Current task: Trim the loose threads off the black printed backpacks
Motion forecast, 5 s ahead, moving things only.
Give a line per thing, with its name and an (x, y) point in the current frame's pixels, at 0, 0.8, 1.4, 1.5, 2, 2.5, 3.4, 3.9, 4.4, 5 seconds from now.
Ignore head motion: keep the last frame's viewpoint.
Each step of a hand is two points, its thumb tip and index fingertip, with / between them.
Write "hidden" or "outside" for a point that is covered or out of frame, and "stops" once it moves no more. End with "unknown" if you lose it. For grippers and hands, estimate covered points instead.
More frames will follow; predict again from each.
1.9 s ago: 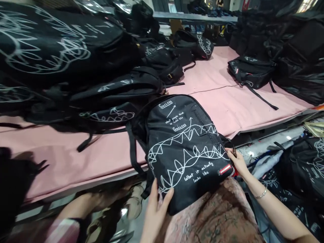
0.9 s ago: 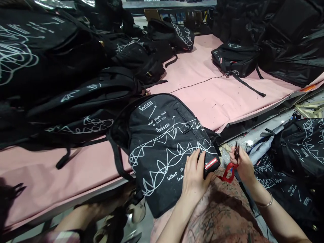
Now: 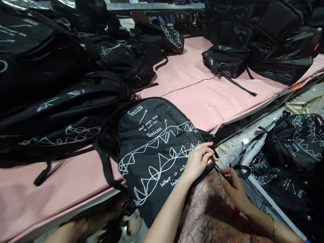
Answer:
thread snips with red loop: hidden (219, 170) (223, 173) (222, 182) (217, 185) (213, 184) (209, 185) (223, 157) (217, 157) (215, 158)
left hand: (211, 153)/(215, 154) (209, 156)/(212, 161) (192, 150)/(192, 149) (187, 159)/(186, 152) (194, 169)/(196, 173) (196, 175)/(200, 173) (194, 176)/(197, 174) (222, 206)/(222, 194) (211, 189)/(215, 193) (206, 188)/(209, 195)

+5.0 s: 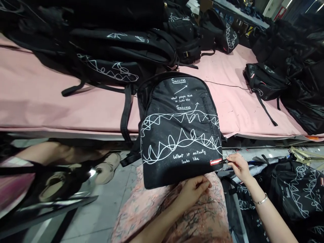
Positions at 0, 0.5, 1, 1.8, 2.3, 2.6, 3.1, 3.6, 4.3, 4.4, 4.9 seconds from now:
thread snips with red loop: (226, 161) (221, 161) (231, 158) (231, 156) (230, 156) (230, 156) (229, 156) (230, 155) (221, 159) stops
left hand: (211, 183)/(211, 191) (211, 182)/(211, 190) (213, 169)/(218, 175) (214, 169)/(216, 173) stops
right hand: (229, 164)/(226, 160) (225, 165)/(218, 161) (232, 161)/(230, 158) (230, 158)/(229, 158) (230, 159)/(229, 158) (231, 159)/(229, 158) (229, 158)/(228, 158) (230, 158)/(228, 158) (222, 160)/(221, 160) stops

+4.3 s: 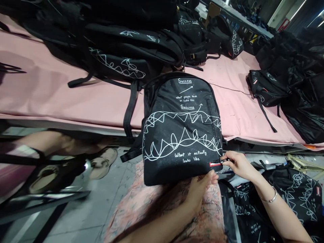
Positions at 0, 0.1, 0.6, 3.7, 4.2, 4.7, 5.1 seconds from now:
black backpack with white print: (182, 130) (182, 130) (181, 131) (185, 145) (205, 133) (219, 133) (222, 133)
thread snips with red loop: (222, 161) (221, 161) (222, 161) (225, 117) (239, 138) (253, 159) (247, 173)
left hand: (214, 170)/(216, 173) (214, 170)/(216, 174) (214, 170)/(216, 173) (180, 183)/(188, 173) (193, 159)/(204, 146) (188, 175)/(192, 173) (170, 129)/(172, 130)
right hand: (223, 162)/(222, 162) (222, 162)/(222, 162) (223, 162)/(222, 163) (225, 116)/(223, 116) unknown

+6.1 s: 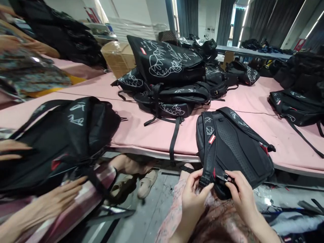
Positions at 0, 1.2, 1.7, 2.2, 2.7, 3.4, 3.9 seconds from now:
black backpack with white print: (233, 150) (233, 150) (231, 162) stops
thread snips with red loop: (228, 179) (224, 173) (232, 165) (225, 165) (219, 176) (214, 177) (224, 172)
left hand: (211, 184)/(204, 174) (211, 184)/(204, 175) (218, 188)/(209, 169) (203, 181)/(207, 181) (202, 180)/(203, 175) (204, 181)/(205, 176) (204, 181)/(206, 174)
right hand: (231, 182)/(226, 175) (224, 175)/(220, 173) (216, 168)/(225, 170) (223, 170)/(222, 162) (222, 178)/(218, 173) (219, 179)/(214, 175) (221, 176)/(221, 168)

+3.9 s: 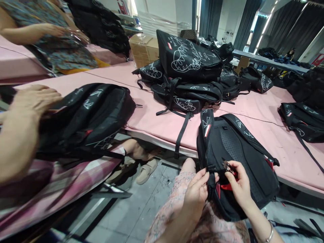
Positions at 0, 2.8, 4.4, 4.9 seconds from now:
thread snips with red loop: (230, 169) (238, 190) (246, 180) (235, 184)
left hand: (210, 174)/(211, 168) (218, 183)/(218, 189) unknown
right hand: (227, 173)/(227, 165) (241, 196)/(239, 185) (234, 177)/(237, 182) (240, 186)/(234, 182)

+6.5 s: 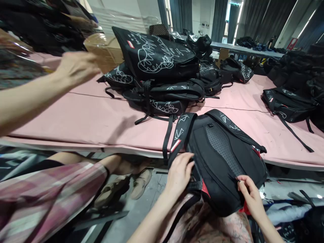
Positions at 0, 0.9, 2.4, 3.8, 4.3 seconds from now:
black backpack with white print: (220, 159) (217, 161) (219, 161) (198, 148) (202, 162)
thread snips with red loop: (236, 179) (209, 163) (221, 161) (243, 165) (228, 192)
left hand: (192, 162)/(194, 154) (196, 156)/(198, 156) (166, 157)/(166, 150) (177, 150)/(183, 153) (221, 164)/(221, 156)
right hand: (241, 183)/(238, 179) (214, 163)/(213, 165) (224, 163)/(223, 160) (237, 168)/(236, 167) (217, 195)/(225, 196)

